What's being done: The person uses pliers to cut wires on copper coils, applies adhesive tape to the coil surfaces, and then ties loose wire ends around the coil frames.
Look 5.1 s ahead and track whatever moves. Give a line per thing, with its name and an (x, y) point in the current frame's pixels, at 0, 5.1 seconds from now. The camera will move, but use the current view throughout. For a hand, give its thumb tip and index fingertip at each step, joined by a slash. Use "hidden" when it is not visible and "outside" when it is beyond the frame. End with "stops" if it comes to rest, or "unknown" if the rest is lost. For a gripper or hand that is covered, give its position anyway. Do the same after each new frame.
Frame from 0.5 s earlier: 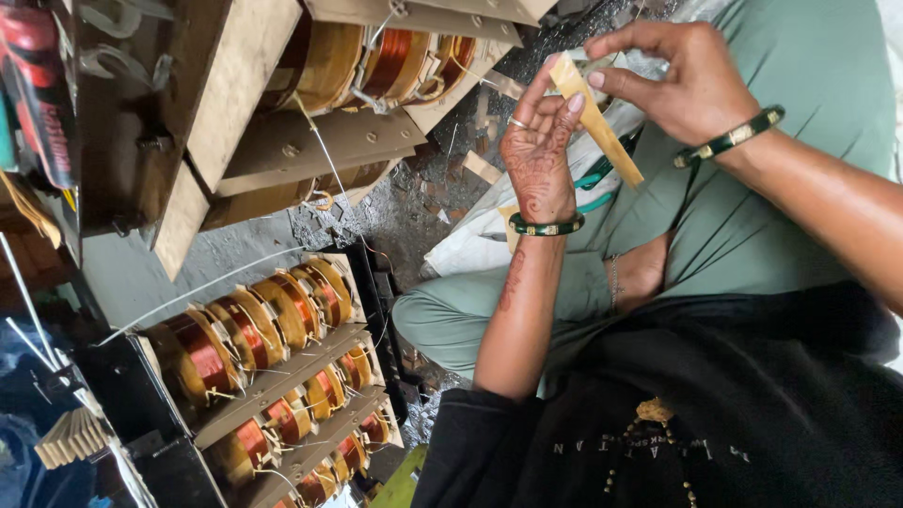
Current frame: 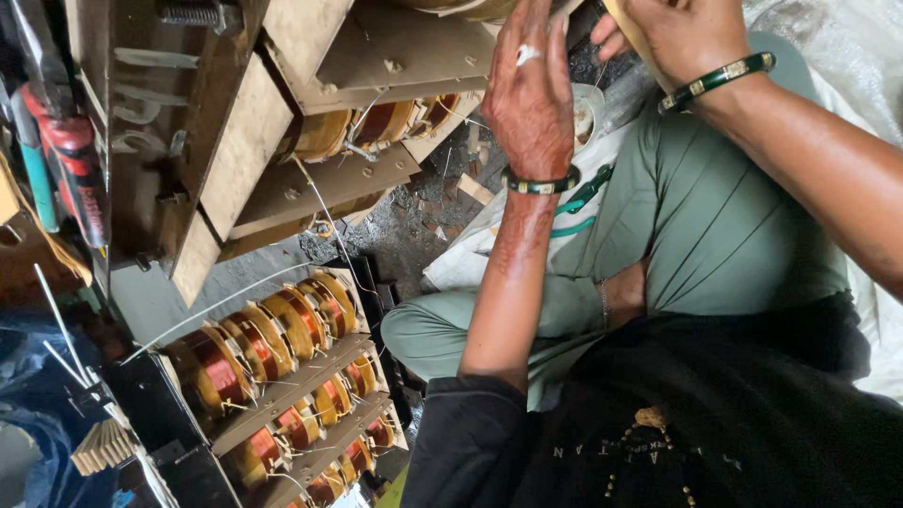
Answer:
tan adhesive tape strip: (635, 40) (610, 30)
left hand: (558, 29)/(541, 3) (604, 20)/(603, 37)

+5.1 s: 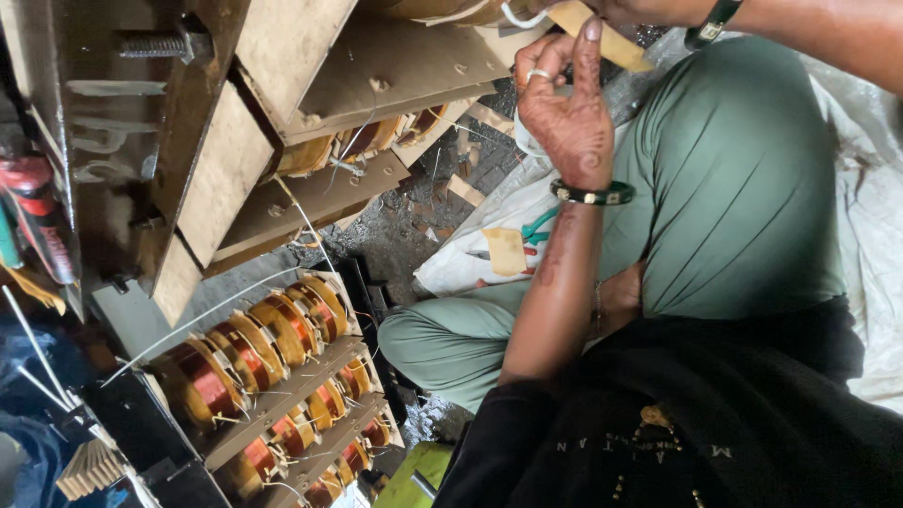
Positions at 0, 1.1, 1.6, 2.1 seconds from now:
tan adhesive tape strip: (601, 37) (464, 13) (476, 9) hidden
left hand: (595, 27)/(594, 44) (522, 16)/(523, 20) (532, 14)/(523, 26) (561, 29)/(527, 12)

